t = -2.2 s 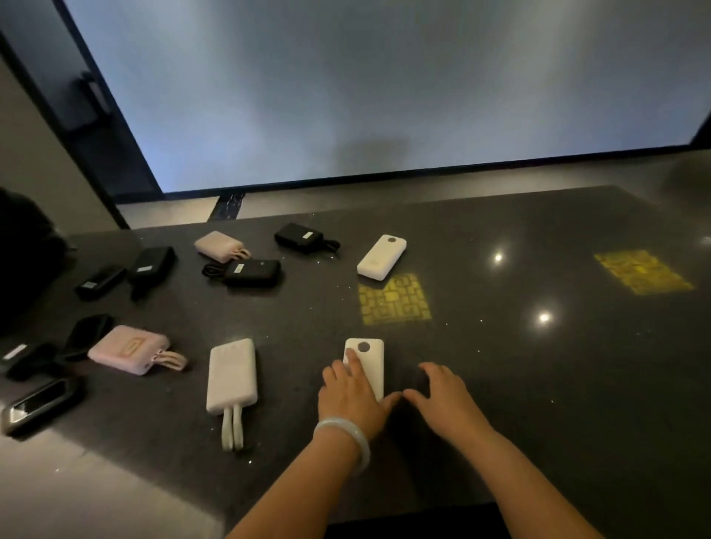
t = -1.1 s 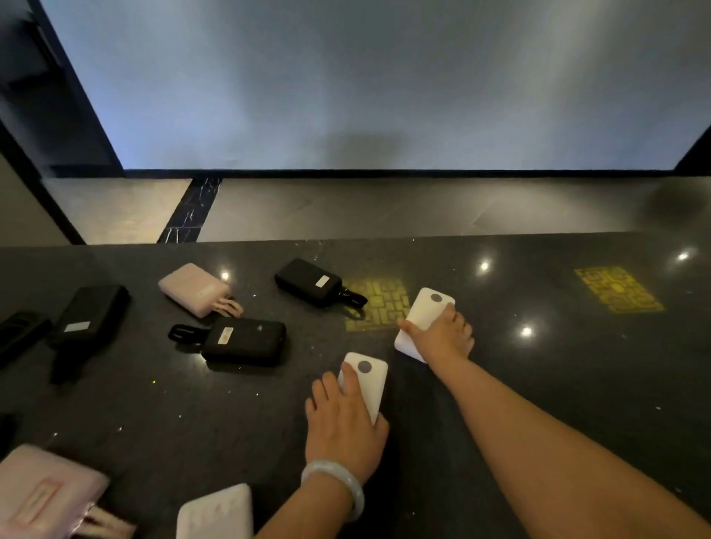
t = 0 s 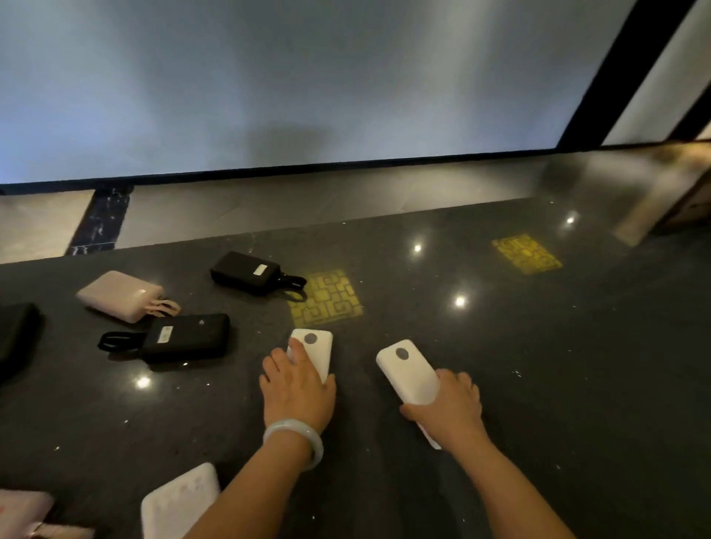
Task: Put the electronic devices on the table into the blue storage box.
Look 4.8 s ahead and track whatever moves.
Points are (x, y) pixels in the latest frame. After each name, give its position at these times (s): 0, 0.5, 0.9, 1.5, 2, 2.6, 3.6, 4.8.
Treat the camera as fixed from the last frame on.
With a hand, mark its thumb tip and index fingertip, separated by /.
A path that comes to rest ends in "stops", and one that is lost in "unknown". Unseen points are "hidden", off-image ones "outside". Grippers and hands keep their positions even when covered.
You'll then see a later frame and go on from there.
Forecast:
white power bank with round display: (308, 366) (501, 443) outside outside outside outside outside outside
white power bank with round display: (416, 390) outside outside outside outside outside outside outside
left hand: (333, 372)/(291, 335) (517, 445)/(469, 379) outside outside outside outside outside outside
right hand: (400, 404)/(434, 372) (676, 497)/outside outside outside outside outside outside outside

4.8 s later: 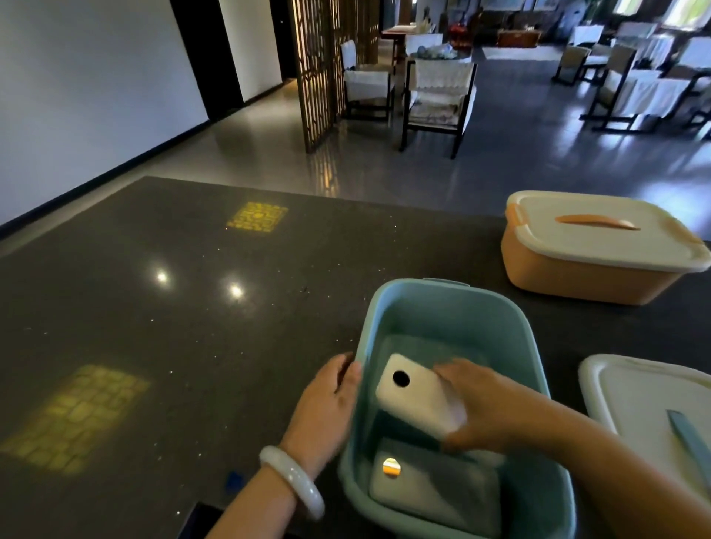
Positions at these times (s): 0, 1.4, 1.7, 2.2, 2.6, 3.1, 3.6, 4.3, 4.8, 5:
white power bank with round display: (431, 407) (436, 476) (436, 477) (436, 484) (436, 483) (434, 474) stops
left hand: (359, 361)/(366, 356) (360, 365)/(374, 387) (360, 365)/(376, 386) (360, 365)/(376, 384) (361, 365)/(376, 383) (340, 368)/(344, 369) outside outside outside unknown
right hand: (434, 449)/(420, 374) (436, 471)/(402, 431) (436, 473)/(401, 435) (438, 477)/(399, 441) (436, 479)/(398, 441) (376, 332)/(362, 323) outside outside outside outside

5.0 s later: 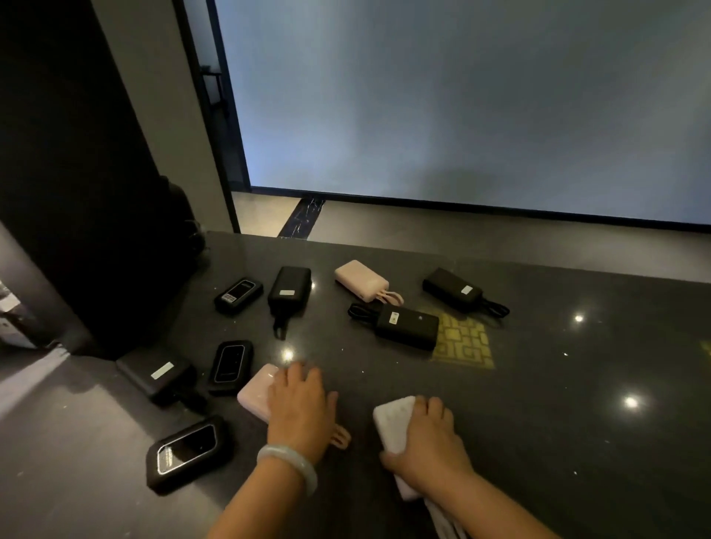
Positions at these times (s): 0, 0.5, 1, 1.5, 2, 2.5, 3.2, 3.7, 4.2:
white power bank with cable loop: (404, 447) (428, 448) (550, 527) outside hidden hidden hidden hidden hidden
pink power bank with red label: (278, 400) (310, 418) (347, 439) outside hidden hidden hidden hidden hidden
left hand: (338, 386)/(321, 364) (349, 419)/(335, 378) (389, 459)/(334, 389) outside unknown
right hand: (376, 450)/(418, 390) (405, 457)/(434, 394) (519, 525)/(559, 460) outside unknown

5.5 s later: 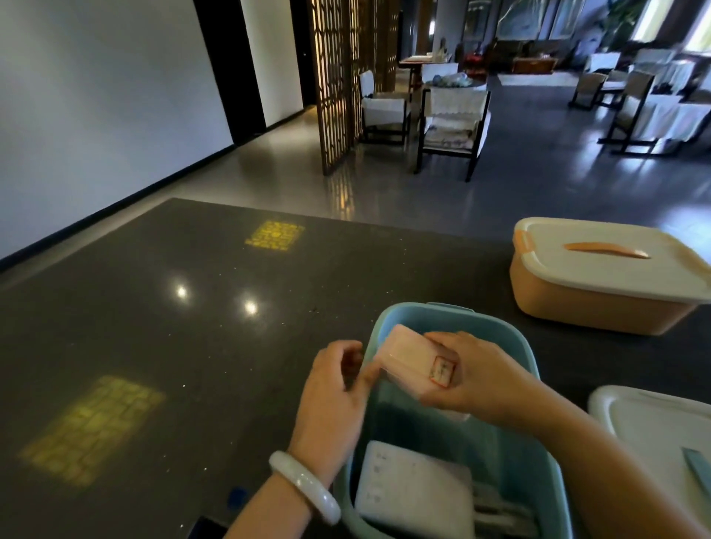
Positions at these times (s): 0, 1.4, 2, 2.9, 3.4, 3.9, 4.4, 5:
pink power bank with red label: (422, 367) (406, 435) (404, 435) (416, 438) stops
left hand: (379, 365)/(370, 346) (361, 390)/(362, 361) (361, 390)/(360, 360) (295, 409)/(279, 374) outside outside outside outside
right hand: (415, 398)/(415, 335) (404, 449)/(386, 408) (402, 450)/(384, 409) (322, 361)/(306, 330) outside outside outside outside

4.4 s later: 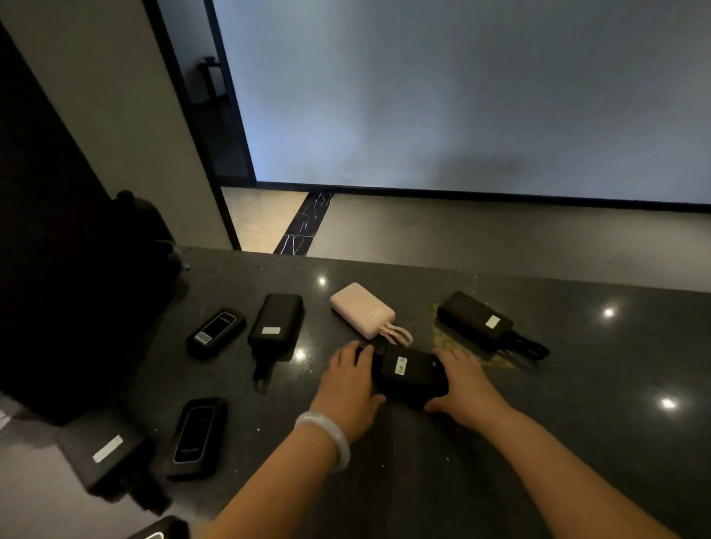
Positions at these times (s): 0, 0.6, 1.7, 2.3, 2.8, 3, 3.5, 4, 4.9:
small pink power bank with cable loop: (362, 310) (362, 310) (367, 315) (363, 412) outside outside hidden hidden hidden
black power bank with white sticker: (411, 371) (416, 396) (415, 389) (481, 483) outside hidden hidden hidden hidden
left hand: (383, 392)/(370, 338) (415, 442)/(396, 396) (354, 330)/(384, 290) (389, 438)/(361, 378) outside/(517, 515) outside unknown
right hand: (423, 405)/(430, 345) (446, 409)/(442, 378) (395, 400)/(429, 347) (454, 493)/(502, 445) outside unknown

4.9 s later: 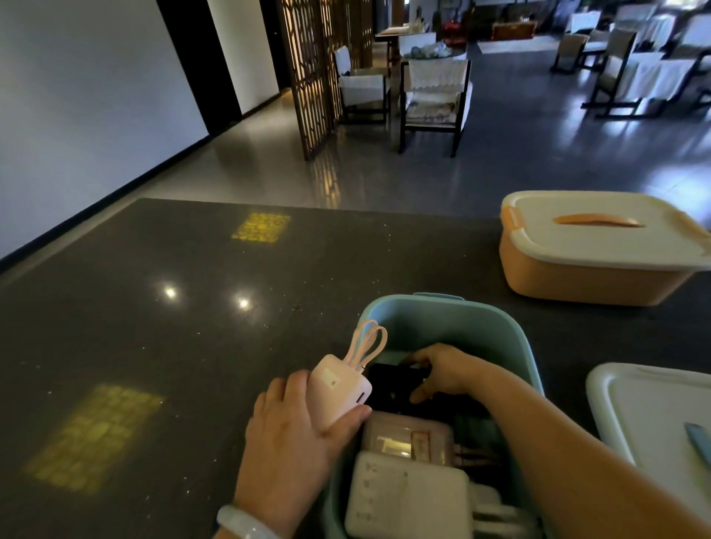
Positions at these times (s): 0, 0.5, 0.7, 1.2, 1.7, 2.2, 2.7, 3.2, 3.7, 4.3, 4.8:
small pink power bank with cable loop: (331, 397) (331, 396) (330, 396) (378, 374) (366, 380) (412, 381) (403, 435) (405, 435) (405, 435) (412, 440) hidden
left hand: (366, 415)/(317, 368) (365, 417)/(316, 364) (366, 420)/(318, 365) (412, 411)/(363, 290) (370, 418)/(349, 337) (356, 385)/(359, 357) (345, 382)/(355, 406) (348, 385)/(358, 405) (348, 388)/(360, 407) (284, 402)/(289, 399) outside
right hand: (414, 399)/(399, 360) (412, 399)/(399, 361) (415, 361)/(403, 331) (392, 412)/(360, 330) (378, 411)/(360, 330) (410, 409)/(410, 350) (409, 439)/(398, 397) (418, 432)/(400, 402) (418, 433)/(399, 402) (357, 358)/(349, 351) outside/(21, 530)

